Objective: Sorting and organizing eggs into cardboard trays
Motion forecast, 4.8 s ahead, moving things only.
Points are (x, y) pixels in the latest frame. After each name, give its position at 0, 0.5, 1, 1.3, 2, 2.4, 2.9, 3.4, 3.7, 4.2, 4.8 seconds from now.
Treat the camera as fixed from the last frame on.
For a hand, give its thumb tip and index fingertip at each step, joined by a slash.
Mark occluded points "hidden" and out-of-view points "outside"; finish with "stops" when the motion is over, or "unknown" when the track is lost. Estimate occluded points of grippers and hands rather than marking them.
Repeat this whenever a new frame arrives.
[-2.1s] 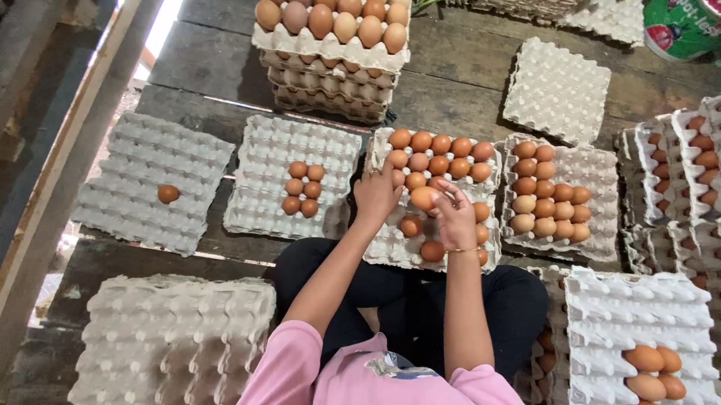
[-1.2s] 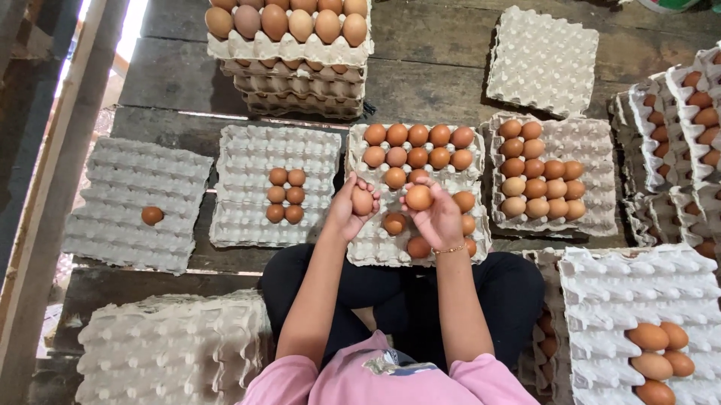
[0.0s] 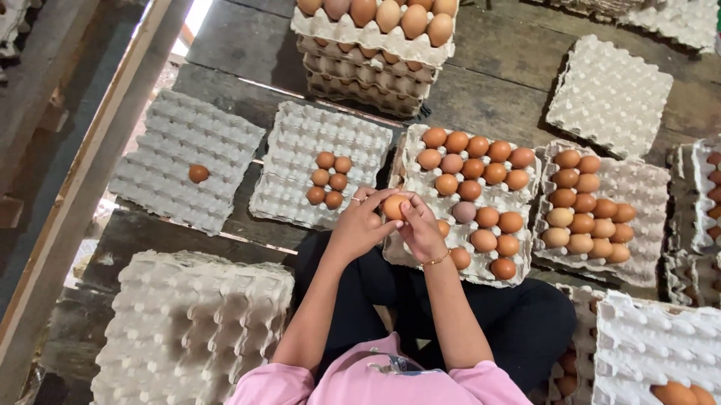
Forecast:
light brown egg: (394, 207) (357, 184) (366, 5) outside outside outside outside hidden hidden hidden hidden
pinkish brown egg: (349, 206) (342, 201) hidden hidden hidden hidden (344, 172) (295, 158) (307, 157) stops
left hand: (399, 225)/(395, 192) (374, 198)/(353, 169) (374, 20)/outside (362, 13)/outside outside (355, 8)/(343, 7) (326, 178)/(335, 156) (309, 156)/(294, 150) (312, 157)/(301, 154) (311, 157)/(302, 146) (438, 247)/(447, 225)
right hand: (405, 201)/(397, 196) (388, 204)/(383, 198) (376, 219)/(379, 215) (378, 218)/(381, 220) (376, 220)/(378, 221) (377, 218)/(380, 222) (378, 224)/(379, 224) (378, 222)/(378, 223) (377, 220)/(378, 222) (379, 219)/(379, 221) (449, 262)/(467, 249)

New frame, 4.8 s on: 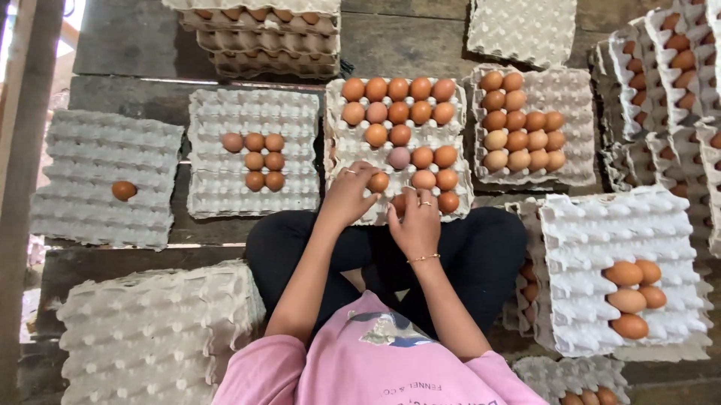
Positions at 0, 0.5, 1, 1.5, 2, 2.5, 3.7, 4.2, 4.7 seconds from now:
orange-brown egg: (377, 182) (362, 190) (345, 204) (301, 201) (207, 173) (231, 179) hidden hidden (237, 181)
reddish brown egg: (400, 202) (416, 207) (398, 210) (365, 203) (296, 175) (233, 159) stops
left hand: (377, 197)/(380, 173) (380, 201)/(367, 174) (337, 179)/(348, 190) (287, 200)/(302, 171) (218, 174)/(199, 166) (237, 184)/(223, 174) (238, 161)/(224, 154) (240, 161)/(222, 157) (199, 163)/(199, 164)
right hand: (390, 208)/(403, 190) (404, 216)/(421, 196) (410, 184)/(393, 197) (370, 201)/(364, 189) (290, 186)/(298, 156) (240, 166)/(230, 151) (246, 161)/(231, 145) (235, 144)/(227, 141) (329, 104)/(330, 92)

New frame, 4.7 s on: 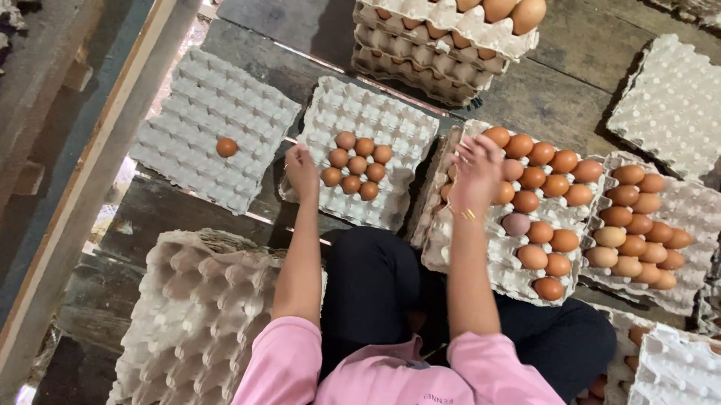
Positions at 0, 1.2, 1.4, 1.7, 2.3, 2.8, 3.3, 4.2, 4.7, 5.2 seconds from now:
pinkish brown egg: (346, 141) (346, 141) (346, 141) (346, 141) (346, 141) (346, 141) (346, 141) (346, 130) (286, 162) (242, 155)
orange-brown egg: (331, 177) (243, 135) (227, 133) (235, 129) (250, 144) stops
left hand: (304, 147)/(302, 147) (245, 137)/(230, 131) (227, 132)/(220, 131) (228, 128)/(224, 131) (226, 144)/(228, 146) (245, 145)/(239, 147) (279, 144)/(278, 130) (348, 136)/(341, 121) (304, 172)/(288, 148) (255, 156)/(240, 149)
right hand: (475, 149)/(480, 137) (451, 248)/(451, 242) (455, 246)/(448, 238) (455, 246)/(449, 234) (456, 247)/(449, 235) (457, 249)/(450, 234) (455, 251)/(450, 240) stops

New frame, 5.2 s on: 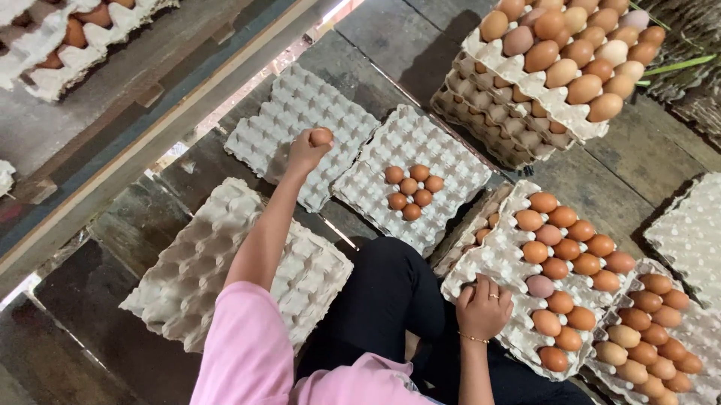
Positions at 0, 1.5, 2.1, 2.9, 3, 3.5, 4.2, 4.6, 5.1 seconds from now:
pinkish brown egg: (321, 137) (327, 159) hidden hidden hidden hidden (325, 151) (313, 149) (308, 149)
small brown egg: hidden (314, 149) (338, 146) stops
left hand: (332, 142)/(320, 132) (307, 142)/(304, 144) (334, 153)/(331, 140) (338, 152)/(332, 137) (338, 148)/(334, 134) (337, 149)/(333, 135) (322, 160)/(317, 142) (314, 148)/(306, 143) (378, 162)/(381, 130)

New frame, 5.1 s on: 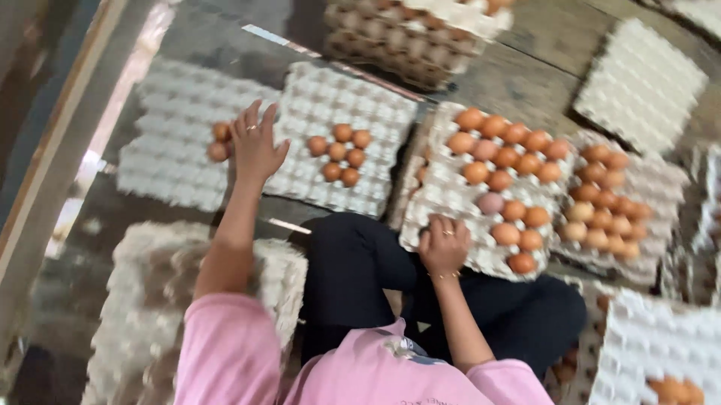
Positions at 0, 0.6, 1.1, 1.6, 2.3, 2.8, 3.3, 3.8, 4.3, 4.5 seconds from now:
peach-brown egg: (506, 234) (506, 234) (505, 237) (484, 233) (377, 208) (302, 163) (303, 163) (304, 162) (307, 169) (307, 169)
orange-brown egg: (530, 240) (530, 240) (528, 244) (530, 258) (425, 215) (319, 129) stops
left hand: (287, 141)/(273, 106) (495, 231)/(500, 215) (505, 250)/(521, 229) (508, 249)/(504, 228) (374, 191)/(377, 194) (311, 167)/(297, 158) (309, 170)/(296, 156) (310, 169)/(297, 154) (405, 182)/(397, 151) (489, 242)/(505, 213)
right hand: (430, 230)/(429, 220) (507, 264)/(513, 253) (525, 255)/(553, 245) (533, 274)/(545, 248) (436, 214)/(430, 201) (316, 140)/(320, 114) (320, 131)/(315, 121) (330, 131)/(330, 110) (524, 260)/(536, 252) (507, 263)/(532, 261)

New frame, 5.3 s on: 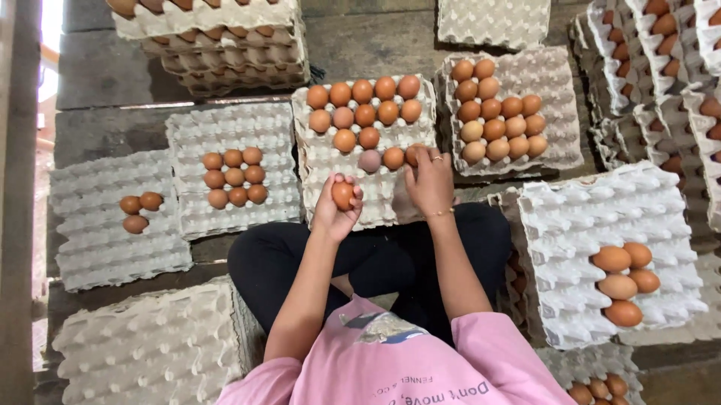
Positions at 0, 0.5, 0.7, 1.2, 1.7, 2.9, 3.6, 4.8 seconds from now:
dark brown egg: (344, 195) (331, 194) (331, 195) (312, 203) (231, 208) (211, 140) stops
orange-brown egg: (393, 159) (391, 159) (384, 170) (344, 194) (270, 185) (232, 138) stops
brown egg: (318, 97) (318, 97) (318, 97) (318, 97) (318, 97) (318, 97) hidden (328, 176)
brown egg: (340, 94) (340, 94) (340, 94) (340, 94) (340, 94) (340, 94) (340, 94) (463, 179)
left hand: (338, 175)/(340, 181) (315, 175)/(324, 178) (320, 177)/(330, 166) (300, 189)/(307, 166) (213, 204)/(226, 203) (221, 145)/(203, 135) (315, 102)/(307, 80) (328, 167)/(330, 158)
right hand: (409, 168)/(413, 153) (392, 174)/(392, 148) (384, 183)/(400, 153) (350, 199)/(343, 175) (267, 191)/(265, 171) (234, 146)/(231, 134) (335, 100)/(340, 78) (469, 177)/(471, 165)

